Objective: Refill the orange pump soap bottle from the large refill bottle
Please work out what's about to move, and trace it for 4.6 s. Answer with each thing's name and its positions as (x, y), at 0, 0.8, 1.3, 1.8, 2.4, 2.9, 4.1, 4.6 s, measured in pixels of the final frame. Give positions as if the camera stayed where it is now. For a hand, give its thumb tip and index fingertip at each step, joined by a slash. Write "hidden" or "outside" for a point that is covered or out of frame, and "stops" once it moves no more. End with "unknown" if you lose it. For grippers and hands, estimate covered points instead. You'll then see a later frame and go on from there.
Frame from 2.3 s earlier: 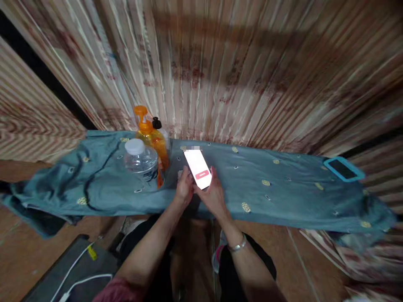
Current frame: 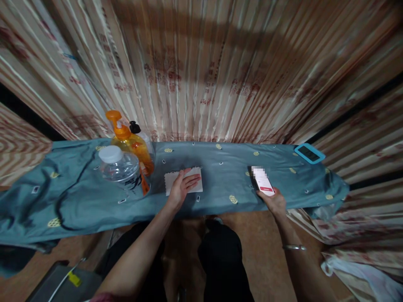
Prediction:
smartphone with white screen: (262, 180) (283, 176) (291, 174) (293, 178) stops
large clear refill bottle: (126, 174) (126, 174) (126, 174) (126, 174) (126, 174) (126, 174) hidden (135, 176)
white bottle cap: (110, 154) (110, 154) (110, 154) (110, 154) (110, 154) (110, 154) hidden (126, 156)
left hand: (183, 169)/(192, 170) (185, 168)/(194, 170) (186, 168)/(195, 171) (188, 169)/(194, 172) (180, 189)/(182, 184) (184, 194)/(182, 183) unknown
right hand: (261, 189)/(267, 189) (279, 183)/(287, 184) (288, 181)/(299, 181) (269, 174)/(284, 169) (189, 191)/(193, 177) (193, 188)/(194, 177) (195, 182)/(198, 173) (167, 176)/(171, 164)

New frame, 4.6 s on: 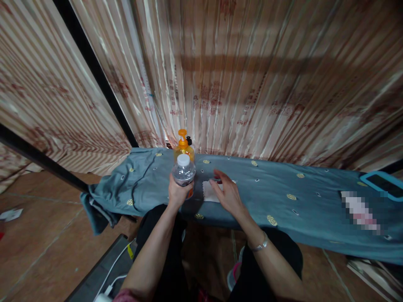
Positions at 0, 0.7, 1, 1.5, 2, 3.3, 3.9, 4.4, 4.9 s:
white bottle cap: (183, 159) (181, 159) (179, 159) (177, 159) (178, 160) (266, 202) (266, 204) (267, 206) hidden
orange soap bottle: (186, 154) (186, 154) (186, 154) (186, 154) (186, 154) (186, 154) (186, 154) (186, 154) (205, 157)
orange pump head with tube: (183, 143) (183, 143) (183, 143) (183, 143) (183, 143) (183, 143) (183, 143) (182, 141) (214, 135)
left hand: (192, 182)/(178, 170) (192, 182)/(180, 172) (192, 182)/(180, 173) (192, 182)/(179, 172) (192, 182)/(179, 171) (193, 182)/(174, 168) (192, 184)/(176, 172) (192, 184)/(175, 171) (195, 199)/(173, 179)
right hand: (210, 180)/(213, 171) (174, 160)/(180, 160) (176, 163)/(179, 160) (172, 163)/(183, 158) (180, 168)/(179, 158) (261, 198)/(263, 197) (236, 179)/(238, 171) (176, 144)/(181, 143) (206, 140)/(208, 139)

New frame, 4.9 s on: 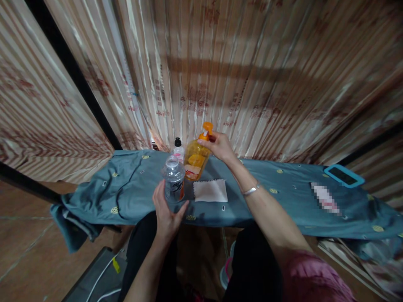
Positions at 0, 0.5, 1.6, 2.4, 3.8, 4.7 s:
orange soap bottle: (196, 159) (213, 173) (216, 171) stops
orange pump head with tube: (205, 137) (219, 154) (224, 154) (223, 154) (225, 155) (239, 147)
left hand: (188, 201)/(165, 182) (215, 186)/(196, 166) (222, 182)/(209, 169) stops
right hand: (196, 141)/(199, 141) (210, 158)/(214, 158) (220, 160)/(221, 153) (219, 161)/(220, 153) (220, 163)/(221, 152) (235, 152)/(236, 147)

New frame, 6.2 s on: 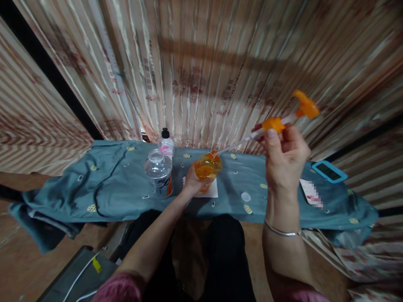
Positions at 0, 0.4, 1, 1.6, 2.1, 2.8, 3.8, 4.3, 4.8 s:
large clear refill bottle: (159, 174) (159, 174) (159, 174) (159, 174) (159, 174) (159, 174) (160, 174) (191, 205) (225, 212)
orange soap bottle: (207, 168) (207, 169) (207, 169) (205, 169) (205, 170) (205, 171) (218, 177) stops
orange pump head with tube: (273, 126) (395, 174) (265, 196) (263, 191) stops
left hand: (213, 179)/(202, 164) (212, 178)/(201, 165) (212, 179)/(200, 164) (210, 179)/(197, 159) (211, 180)/(195, 157) (209, 188)/(191, 160) (170, 179)/(151, 164) (204, 217)/(191, 194) (257, 245)/(233, 199)
right hand: (266, 131)/(271, 124) (381, 181)/(386, 170) (260, 197)/(267, 198) (260, 194)/(264, 190) (262, 195)/(267, 189) (248, 191)/(256, 183) (199, 212)/(199, 205) (213, 211)/(202, 206) (246, 239)/(222, 225)

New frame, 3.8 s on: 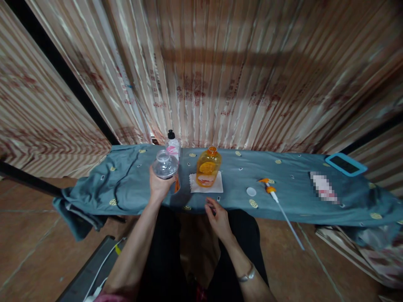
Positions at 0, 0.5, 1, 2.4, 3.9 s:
large clear refill bottle: (167, 171) (195, 196) (227, 202) (234, 196) (234, 197)
left hand: (176, 175)/(159, 163) (206, 205)/(195, 186) (248, 223)/(231, 188) (212, 173)/(206, 160) (213, 173)/(205, 160)
right hand: (204, 205)/(205, 199) (217, 203)/(207, 199) (246, 226)/(224, 215) (248, 217)/(241, 208) (250, 215)/(242, 209)

